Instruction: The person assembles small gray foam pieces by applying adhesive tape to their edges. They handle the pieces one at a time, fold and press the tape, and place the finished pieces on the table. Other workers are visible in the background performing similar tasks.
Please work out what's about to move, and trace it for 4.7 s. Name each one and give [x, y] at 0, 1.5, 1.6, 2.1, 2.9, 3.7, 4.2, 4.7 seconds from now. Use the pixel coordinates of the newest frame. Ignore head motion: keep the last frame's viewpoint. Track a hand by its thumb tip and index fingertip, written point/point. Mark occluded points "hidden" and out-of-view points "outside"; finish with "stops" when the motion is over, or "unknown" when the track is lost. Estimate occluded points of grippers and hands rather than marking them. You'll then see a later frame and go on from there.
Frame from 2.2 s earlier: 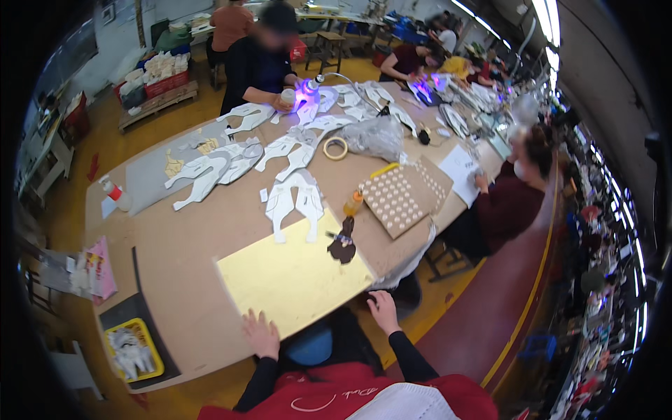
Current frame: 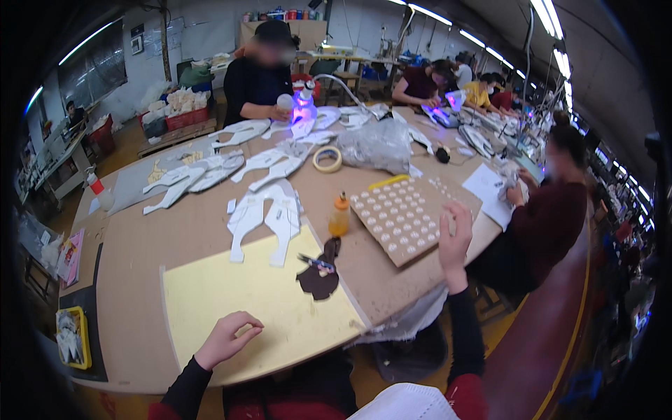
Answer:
bundle of gray foam pieces: hidden hidden [416, 129] [361, 157] [226, 298] [221, 290] [212, 288] [213, 287]
left hand: [261, 333]/[260, 331] [270, 332]/[269, 329] [269, 332]/[269, 329] [251, 318]/[247, 303] [234, 324]/[215, 280] [235, 324]/[220, 292] [214, 310]/[197, 282] [217, 309]/[195, 278]
right hand: [442, 219]/[445, 210] [400, 128]/[406, 127] [421, 119]/[428, 118] [382, 146]/[383, 139] [242, 290]/[243, 287] [230, 301]/[233, 303] [223, 285]/[222, 291] [220, 284]/[208, 278]

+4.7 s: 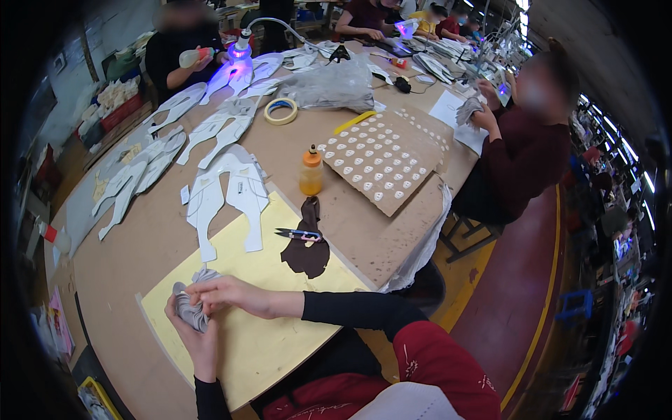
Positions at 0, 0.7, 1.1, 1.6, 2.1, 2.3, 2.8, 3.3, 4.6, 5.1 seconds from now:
bundle of gray foam pieces: [195, 299] [215, 294] [190, 295] [217, 308] [216, 306] [219, 303] [219, 302] [213, 299] [206, 295] [211, 298]
rubber band: hidden hidden [223, 253] hidden hidden hidden hidden hidden [294, 260] [290, 262]
left hand: [208, 319]/[173, 294] [221, 318]/[197, 299] [191, 315]/[176, 298] [208, 324]/[202, 299] [207, 318]/[201, 300] [210, 318]/[204, 301] [211, 316]/[206, 299] [202, 310]/[199, 295] [190, 301]/[194, 290] [204, 304]/[198, 288]
right hand: [201, 297]/[186, 292] [233, 237]/[210, 248] [246, 217]/[241, 226] [247, 202]/[239, 205] [246, 207]/[239, 212] [245, 209]/[238, 213] [247, 206]/[240, 211] [241, 231]/[242, 229] [299, 254]/[298, 250] [300, 255]/[299, 250]

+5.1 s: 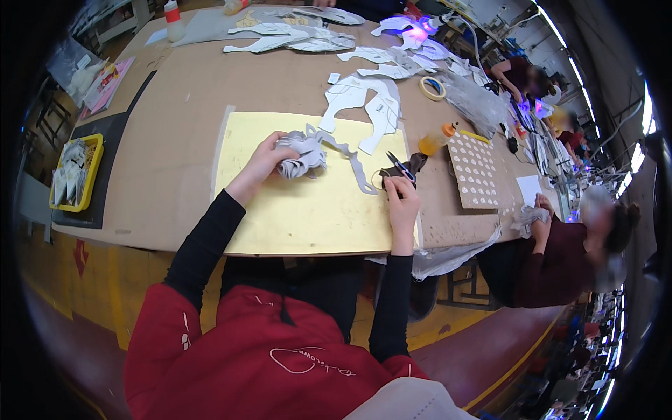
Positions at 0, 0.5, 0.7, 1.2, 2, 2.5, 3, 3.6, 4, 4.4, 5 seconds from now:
bundle of gray foam pieces: [301, 154] [302, 170] [299, 168] [289, 159] [310, 136] [315, 145] [309, 144] stops
U-shaped gray foam piece: [352, 156] [352, 156] [348, 151] [375, 140] [395, 146] [374, 157] [373, 149] [367, 216] [384, 207] [329, 211] [329, 217]
left hand: [296, 152]/[294, 141] [292, 175]/[295, 153] [289, 171]/[290, 151] [277, 154]/[278, 143] [304, 138]/[295, 129] [298, 159]/[299, 152] [331, 107]/[331, 105] [309, 192]/[309, 186] [358, 243]/[366, 233] [305, 199]/[306, 194] [311, 241]/[322, 222]
right hand: [388, 183]/[389, 179] [374, 175]/[379, 163] [351, 157]/[358, 149] [384, 137]/[382, 134] [394, 140]/[406, 129] [384, 147]/[387, 140] [387, 150]/[389, 137] [369, 237]/[378, 221] [394, 221]/[399, 208] [329, 247]/[319, 234] [350, 250]/[347, 233]

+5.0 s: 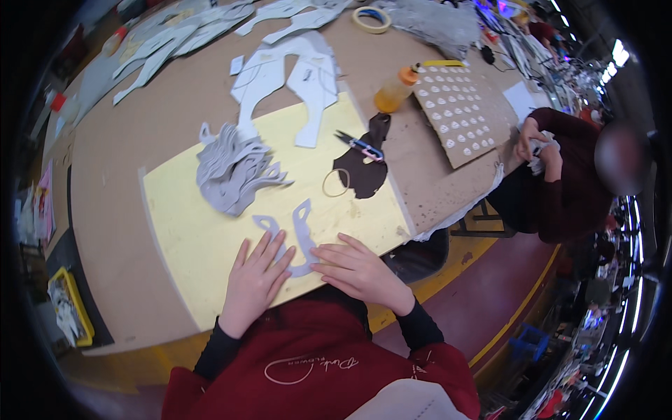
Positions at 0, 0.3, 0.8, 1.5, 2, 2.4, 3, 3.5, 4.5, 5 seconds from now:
U-shaped gray foam piece: [294, 247] [300, 248] [300, 248] [300, 248] [300, 248] [300, 248] [300, 248] [300, 248] [300, 248] [307, 258]
small white sticker: hidden hidden hidden hidden [436, 125] [381, 162] [308, 238] [306, 249] [316, 232] [288, 221]
left hand: [287, 275]/[290, 250] [290, 282]/[294, 250] [283, 275]/[287, 254] [284, 276]/[288, 255] [284, 274]/[288, 256] [288, 275]/[291, 259] [301, 250]/[295, 243] [299, 252]/[297, 251] [294, 248]/[283, 227] [293, 275]/[292, 264]
right hand: [332, 273]/[320, 258] [435, 153]/[439, 141] [424, 125]/[442, 117] [428, 130]/[442, 123] [429, 127]/[442, 117] [386, 167]/[397, 150] [320, 234]/[312, 228] [313, 257]/[308, 238] [322, 237]/[330, 210] [302, 215]/[287, 204]

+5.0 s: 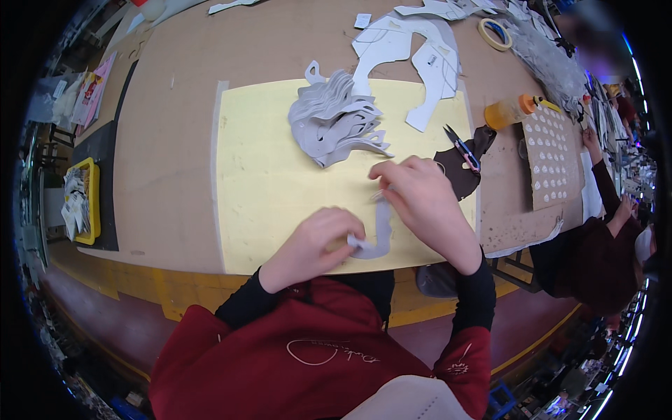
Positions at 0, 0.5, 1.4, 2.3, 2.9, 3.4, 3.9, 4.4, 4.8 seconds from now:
brown sheet of white stickers: [548, 155] [548, 155] [548, 155] [548, 155] [577, 157] [559, 148] stops
small white sticker: [377, 193] [367, 198] [351, 205] stops
left hand: [355, 249]/[359, 238] [345, 246]/[348, 234] [342, 254]/[344, 242] [339, 242]/[340, 236] [330, 233]/[327, 230] [326, 230]/[322, 227] [334, 231]/[331, 226] [354, 236]/[351, 228] [344, 244]/[344, 236]
right hand: [391, 193]/[381, 176] [362, 197]/[347, 183] [358, 253]/[359, 241] [451, 198]/[458, 181] [555, 196]/[568, 191] [534, 194]/[536, 192] [538, 196]/[532, 196] [538, 181]/[533, 173] [532, 191]/[527, 185]

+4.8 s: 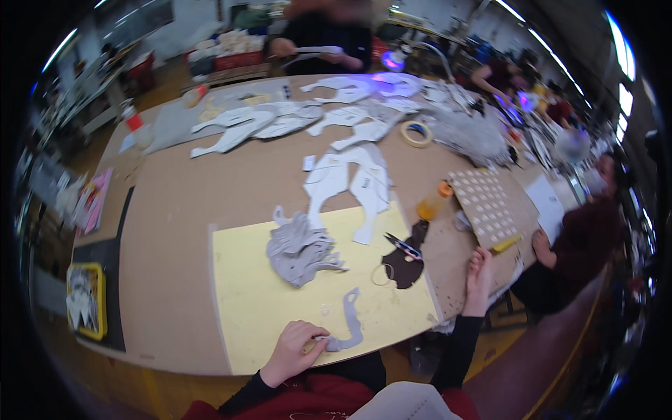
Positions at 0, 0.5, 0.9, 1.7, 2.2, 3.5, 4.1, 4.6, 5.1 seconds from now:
roll of masking tape: [416, 133] [416, 133] [416, 133] [433, 145] [429, 255] [260, 271] [283, 279] [283, 308] [288, 324]
left hand: [326, 341]/[325, 335] [311, 342]/[308, 337] [276, 327]/[273, 323] [272, 322]/[269, 319] [286, 303]/[287, 281] [242, 265]/[239, 258] [267, 267]/[269, 257] [271, 301]/[275, 292] [281, 317]/[284, 308]
right hand: [485, 249]/[479, 247] [472, 250]/[463, 259] [469, 173]/[468, 169] [435, 141]/[436, 136] [436, 242]/[433, 210] [254, 303]/[261, 272] [288, 283]/[279, 276] [305, 293]/[289, 304] [304, 312]/[295, 328]

